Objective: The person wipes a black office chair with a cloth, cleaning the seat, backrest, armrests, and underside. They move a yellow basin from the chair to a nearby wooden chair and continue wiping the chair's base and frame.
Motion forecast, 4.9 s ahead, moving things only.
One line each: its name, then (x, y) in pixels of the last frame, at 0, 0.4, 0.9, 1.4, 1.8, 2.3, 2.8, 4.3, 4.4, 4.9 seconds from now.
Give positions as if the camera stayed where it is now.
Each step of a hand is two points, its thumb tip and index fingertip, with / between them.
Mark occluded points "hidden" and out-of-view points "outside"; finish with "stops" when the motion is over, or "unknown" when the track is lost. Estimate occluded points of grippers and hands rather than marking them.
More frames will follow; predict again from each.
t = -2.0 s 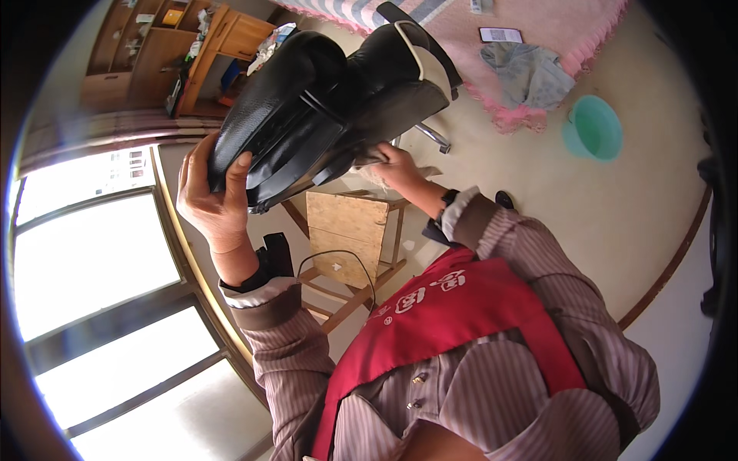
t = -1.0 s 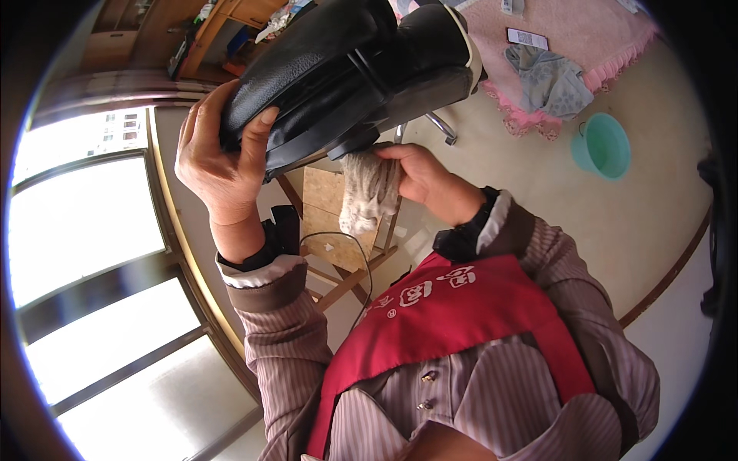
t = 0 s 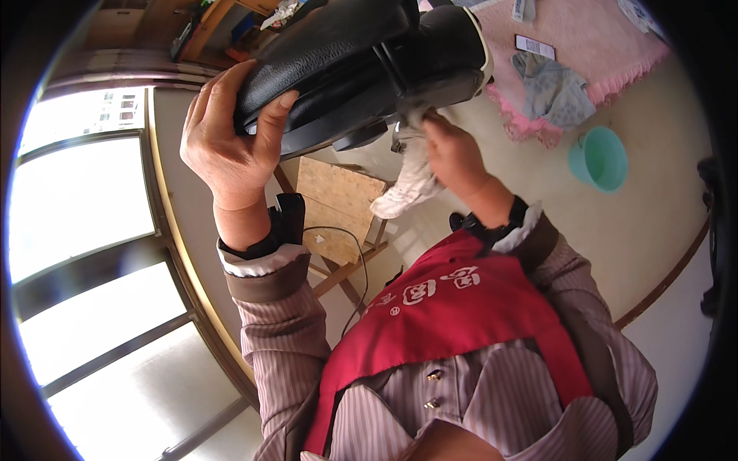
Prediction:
black office chair: (375, 67) (373, 63) (370, 72) (376, 79) (380, 74) (375, 80) (367, 92) (338, 102) (341, 104) (339, 110)
beige cleaning cloth: (412, 171) (451, 142) (411, 143) (367, 151) (381, 162) (530, 76) (443, 96) (448, 132) (444, 137) (418, 153)
left hand: (296, 85)/(251, 64) (295, 85)/(250, 64) (285, 88)/(244, 70) (281, 88)/(239, 71) (284, 94)/(240, 75) (223, 122)/(223, 87) (195, 121)/(198, 119) (254, 138)/(243, 136) (255, 138)/(244, 135) (257, 135)/(250, 135)
right hand: (425, 132)/(418, 119) (325, 178)/(305, 164) (411, 126)/(409, 119) (363, 136)/(361, 121) (391, 122)/(386, 111) (523, 78)/(524, 63) (444, 83)/(440, 68) (446, 113)/(435, 113) (434, 115)/(425, 117) (394, 142)/(386, 144)

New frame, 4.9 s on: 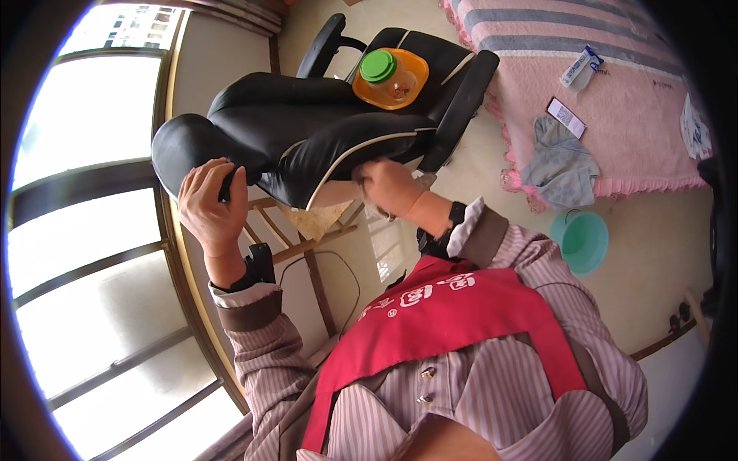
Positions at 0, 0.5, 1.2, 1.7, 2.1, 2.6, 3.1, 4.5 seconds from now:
black office chair: (329, 133) (335, 130) (343, 132) (343, 132) (343, 132) (343, 132) (343, 130) (349, 111)
beige cleaning cloth: (381, 198) (381, 214) (428, 193) (446, 210) (424, 211) (336, 183) (414, 173) (475, 76)
left hand: (236, 171)/(231, 169) (225, 172)/(221, 173) (397, 237)/(395, 226) (431, 218)/(434, 216) (422, 206)/(424, 206) (268, 184)/(269, 167) (313, 158)/(307, 138) (317, 181)/(308, 160)
right hand: (363, 182)/(357, 180) (373, 225)/(354, 225) (440, 188)/(417, 172) (468, 181)/(481, 183) (425, 217)/(418, 198) (331, 224)/(329, 209) (411, 178)/(421, 166) (481, 89)/(472, 78)

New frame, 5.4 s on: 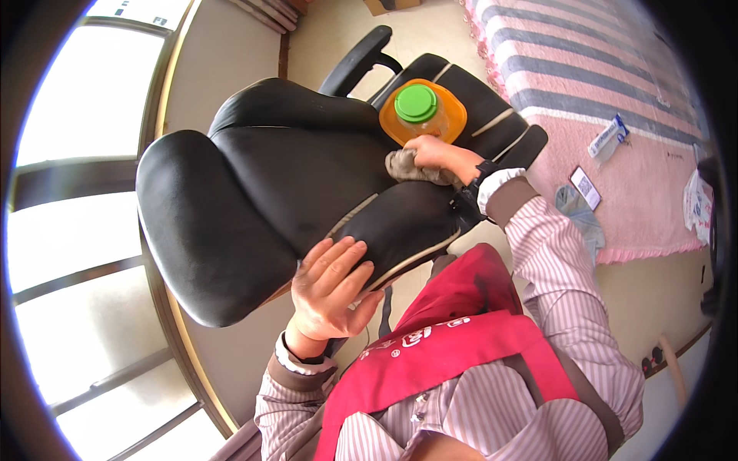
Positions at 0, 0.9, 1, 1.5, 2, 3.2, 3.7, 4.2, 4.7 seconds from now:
black office chair: (334, 179) (316, 164) (313, 164) (312, 162) (311, 164) (298, 164) (301, 163) (306, 157) (320, 138)
beige cleaning cloth: (409, 167) (339, 126) (373, 149) (374, 141) (339, 120) (247, 98) (355, 125) (231, 111) (334, 205)
left hand: (373, 291)/(367, 268) (361, 277)/(357, 264) (358, 276)/(354, 264) (359, 275)/(356, 265) (355, 275)/(352, 265) (358, 263)/(354, 256) (354, 254)/(348, 255) (350, 250)/(344, 251) (338, 268)/(328, 259)
right hand: (419, 163)/(404, 157) (344, 141)/(338, 131) (363, 139)/(361, 132) (361, 135)/(360, 125) (336, 115)/(336, 111) (270, 89)/(261, 82) (345, 119)/(344, 113) (231, 114)/(222, 96) (368, 241)/(347, 225)

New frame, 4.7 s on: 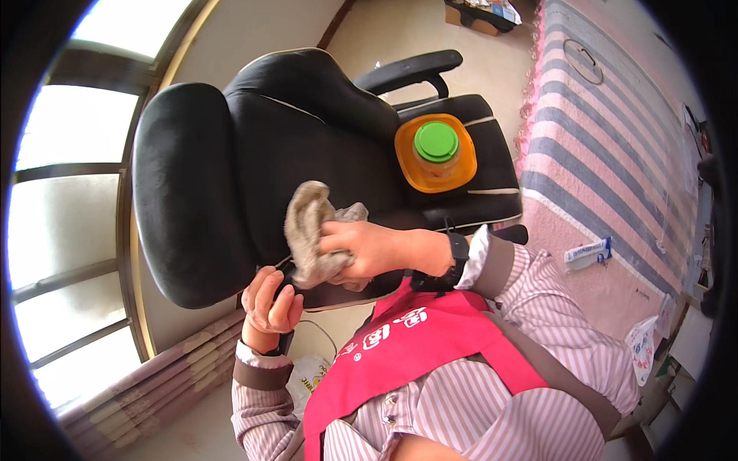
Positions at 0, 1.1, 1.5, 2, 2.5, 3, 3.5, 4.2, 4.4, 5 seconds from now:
black office chair: (329, 173) (328, 168) (337, 186) (337, 186) (371, 143) (394, 136) (400, 145) (423, 134) stops
beige cleaning cloth: (315, 234) (470, 228) (484, 243) (435, 239) (444, 285) (426, 279) (481, 260) (473, 285) (482, 294) (482, 312)
orange-yellow basin with green-lidded jar: (436, 152) (436, 152) (436, 152) (436, 152) (436, 152) (436, 152) (436, 152) (445, 157) (444, 157) (440, 270)
left hand: (298, 291)/(293, 286) (243, 185)/(247, 175) (276, 215)/(278, 208) (373, 260)/(370, 242) (374, 223)/(362, 223) (375, 210)/(338, 204) (364, 200)/(332, 186) (440, 195)/(433, 190) (434, 188)/(433, 185) (401, 280)/(404, 274)
right hand: (332, 279)/(319, 259) (482, 238)/(483, 223) (493, 252)/(498, 235) (446, 268)/(443, 256) (453, 275)/(456, 261) (437, 284)/(436, 274) (487, 268)/(492, 256) (481, 300)/(484, 287) (487, 306)/(492, 294) (486, 307)/(492, 295)

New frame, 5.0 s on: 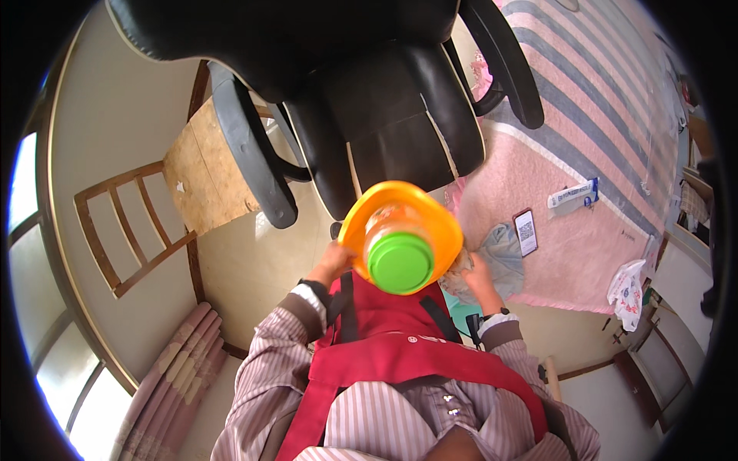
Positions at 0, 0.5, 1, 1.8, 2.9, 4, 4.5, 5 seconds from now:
beige cleaning cloth: (458, 274) (430, 253) (414, 256) (394, 163) (390, 86) (381, 112) (374, 131) (369, 139)
orange-yellow basin with green-lidded jar: (400, 236) (273, 243) (222, 189) (200, 200) (202, 178) stops
left hand: (354, 252)/(357, 243) (268, 279)/(268, 272) (236, 220)/(236, 214) (228, 218)/(223, 208) (270, 142)/(268, 126) (275, 166)/(274, 160) (273, 158)/(273, 150) (273, 146)/(274, 139)
right hand: (462, 269)/(467, 253) (442, 263)/(441, 248) (426, 272)/(429, 254) (405, 187)/(412, 170) (424, 62)/(426, 44) (325, 96)/(323, 81) (363, 127)/(366, 125) (394, 168)/(396, 168)

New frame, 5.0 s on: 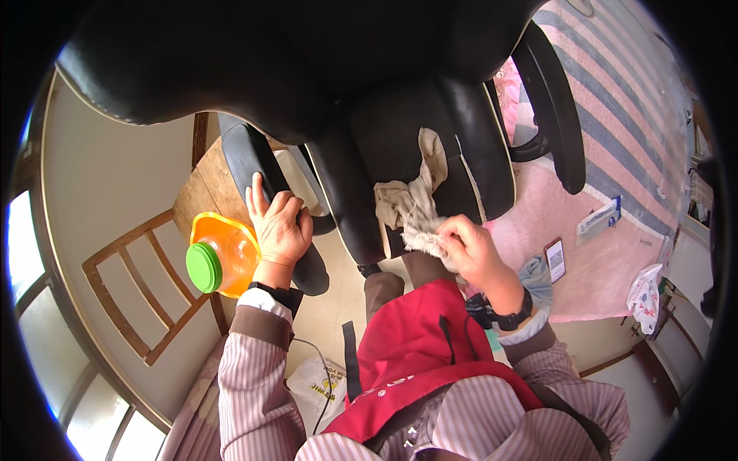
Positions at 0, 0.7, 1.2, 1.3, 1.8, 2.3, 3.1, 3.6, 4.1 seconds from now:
beige cleaning cloth: (413, 205) (409, 158) (402, 166) (399, 171) (403, 140) (395, 145) (405, 153) (405, 167) (429, 151)
left hand: (301, 212)/(302, 203) (293, 212)/(295, 203) (289, 219)/(291, 211) (289, 224)/(291, 216) (303, 227)/(302, 219) (306, 234)/(305, 224) (297, 226)/(299, 216) (299, 224)/(299, 212) (299, 219)/(298, 209)
right hand: (441, 238)/(444, 238) (399, 127)/(402, 120) (396, 90)/(419, 73) (392, 86)/(414, 74) (341, 119)/(345, 105) (326, 134)/(318, 133) (352, 146)/(344, 132) (373, 194)/(367, 184) (431, 108)/(426, 102)

